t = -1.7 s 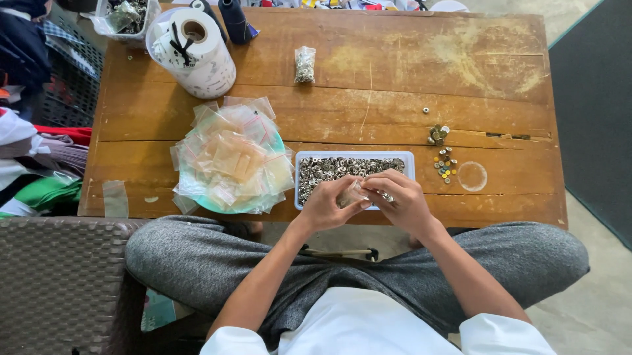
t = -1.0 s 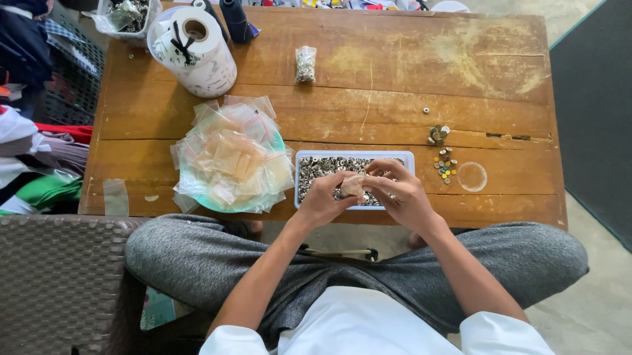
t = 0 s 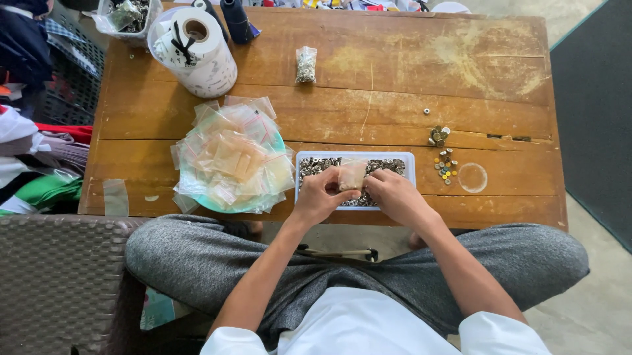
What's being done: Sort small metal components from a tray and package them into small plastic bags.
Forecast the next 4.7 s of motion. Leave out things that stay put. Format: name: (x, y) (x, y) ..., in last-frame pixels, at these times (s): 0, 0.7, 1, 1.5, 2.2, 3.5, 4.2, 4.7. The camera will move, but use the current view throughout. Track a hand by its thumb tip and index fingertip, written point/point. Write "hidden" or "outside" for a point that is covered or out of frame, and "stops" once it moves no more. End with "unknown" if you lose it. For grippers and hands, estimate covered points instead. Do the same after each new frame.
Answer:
small clear plastic bag: (352, 175) (343, 182) (349, 187) (353, 192) (353, 186) (351, 181) (348, 186) (355, 195)
left hand: (360, 193)/(347, 181) (361, 189)/(350, 174) (363, 194)/(356, 183) (365, 198)/(362, 185) (371, 199)/(362, 188) (360, 194)/(348, 188) (366, 197)/(360, 179) (369, 203)/(368, 183)
right hand: (370, 191)/(371, 191) (372, 185)/(366, 180) (375, 175)/(367, 173) (366, 185)/(364, 183) (370, 186)/(362, 180) (371, 196)/(369, 190) (372, 189)/(369, 181) (371, 188)/(366, 182)

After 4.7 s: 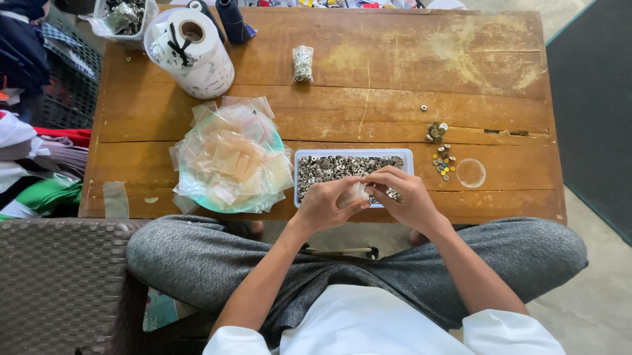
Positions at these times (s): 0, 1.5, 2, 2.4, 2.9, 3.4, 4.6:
small clear plastic bag: (353, 195) (339, 180) (336, 183) (339, 185) (342, 188) (344, 191) (350, 179)
left hand: (366, 203)/(365, 183) (359, 192)/(345, 180) (353, 189)/(349, 174) (358, 194)/(352, 173) (360, 197)/(356, 176) (362, 203)/(359, 180) (360, 195)/(354, 182)
right hand: (368, 188)/(363, 182) (367, 191)/(366, 188) (369, 183)/(359, 180) (368, 179)/(360, 177) (371, 175)/(364, 173) (369, 177)/(365, 177) (373, 176)/(363, 165)

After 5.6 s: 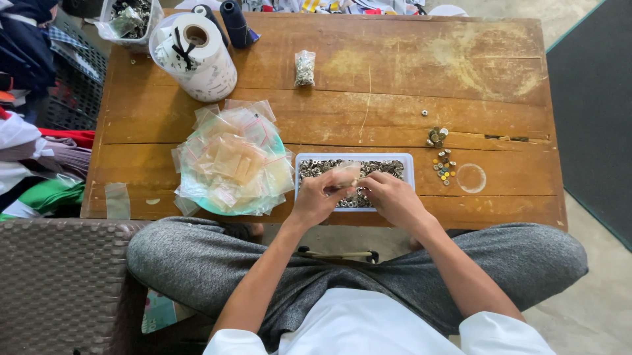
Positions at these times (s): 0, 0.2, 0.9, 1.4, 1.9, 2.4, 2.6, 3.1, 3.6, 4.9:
small clear plastic bag: (345, 176) (349, 177) (352, 178) (345, 190) (351, 196) (349, 194) (348, 189) (354, 183) (348, 179) (348, 186)
left hand: (353, 189)/(349, 178) (359, 194)/(354, 177) (360, 197)/(354, 179) (361, 198)/(357, 181) (363, 199)/(365, 187) (364, 198)/(363, 184) (366, 198)/(360, 183) (359, 200)/(355, 187) (358, 196)/(348, 185) (356, 191)/(354, 188)
right hand: (367, 191)/(363, 190) (367, 191)/(365, 188) (370, 188)/(368, 184) (366, 183)/(366, 177) (365, 185)/(362, 185) (359, 192)/(356, 187) (364, 188)/(358, 186) (374, 181)/(367, 172) (368, 189)/(363, 171) (370, 192)/(370, 192)

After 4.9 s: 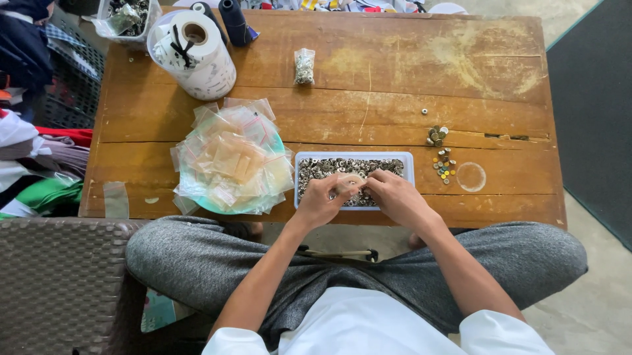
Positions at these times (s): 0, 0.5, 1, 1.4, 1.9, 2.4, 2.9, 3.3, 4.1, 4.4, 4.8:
left hand: (356, 189)/(355, 187) (359, 192)/(349, 191) (355, 185)/(348, 181) (359, 187)/(353, 184) (365, 199)/(360, 190) (369, 203)/(361, 184) (361, 192)/(347, 183) (354, 191)/(343, 177) (359, 191)/(346, 177) (361, 187)/(350, 181) (368, 196)/(358, 186)
right hand: (371, 190)/(370, 191) (376, 193)/(367, 191) (372, 186)/(362, 183) (368, 181)/(363, 176) (364, 191)/(361, 185) (363, 188)/(358, 185) (374, 179)/(375, 153) (365, 196)/(362, 189) (371, 191)/(366, 186) (371, 182)/(364, 178) (363, 183)/(359, 179)

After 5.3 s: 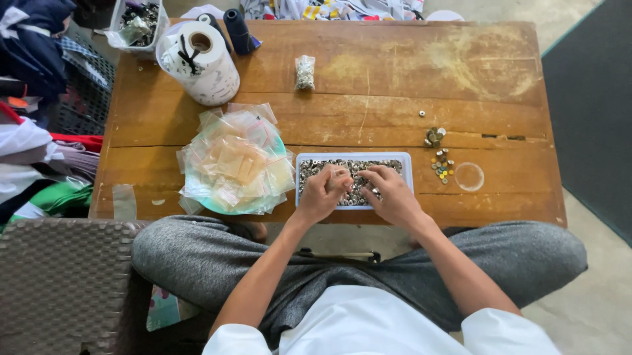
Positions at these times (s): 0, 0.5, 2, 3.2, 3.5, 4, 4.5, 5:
small clear plastic bag: (340, 179) (342, 181) (351, 185) (348, 173) (341, 171) (341, 178) (349, 186) (343, 169)
left hand: (353, 180)/(348, 184) (355, 183)/(350, 182) (363, 184)/(366, 182) (354, 183)/(349, 170) (347, 178)/(344, 170) (356, 185)/(352, 178) (363, 193)/(359, 185) (355, 185)/(343, 172)
right hand: (362, 188)/(360, 172) (364, 191)/(361, 186) (379, 178)/(370, 168) (367, 185)/(359, 180) (368, 184)/(362, 183) (367, 176)/(368, 171) (365, 179)/(363, 177) (363, 189)/(360, 180)

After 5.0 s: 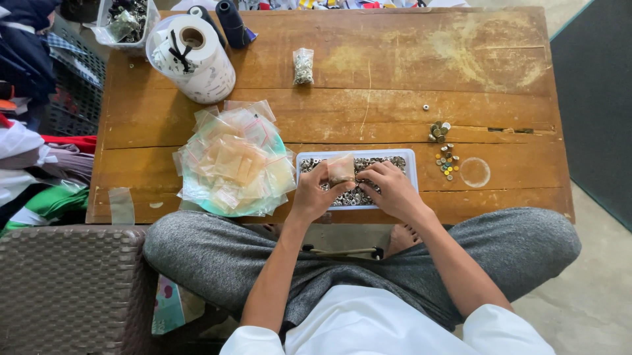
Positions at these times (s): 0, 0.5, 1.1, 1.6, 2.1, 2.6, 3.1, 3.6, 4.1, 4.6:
small clear plastic bag: (341, 169) (343, 168) (339, 178) (346, 187) (339, 171) (342, 165) (342, 178) (346, 183) (335, 169) (339, 165)
left hand: (354, 184)/(341, 171) (351, 181)/(340, 174) (355, 187)/(351, 170) (360, 193)/(358, 180) (351, 176)/(348, 160) (350, 178)/(345, 160) (361, 189)/(354, 171) (364, 188)/(361, 177) (348, 174)/(340, 168) (344, 176)/(341, 167)
right hand: (363, 187)/(359, 178) (363, 184)/(357, 178) (364, 177)/(361, 173) (361, 181)/(357, 179) (368, 188)/(364, 178) (368, 183)/(362, 179) (370, 173)/(368, 166) (361, 174)/(355, 170) (357, 187)/(355, 167) (360, 186)/(357, 176)

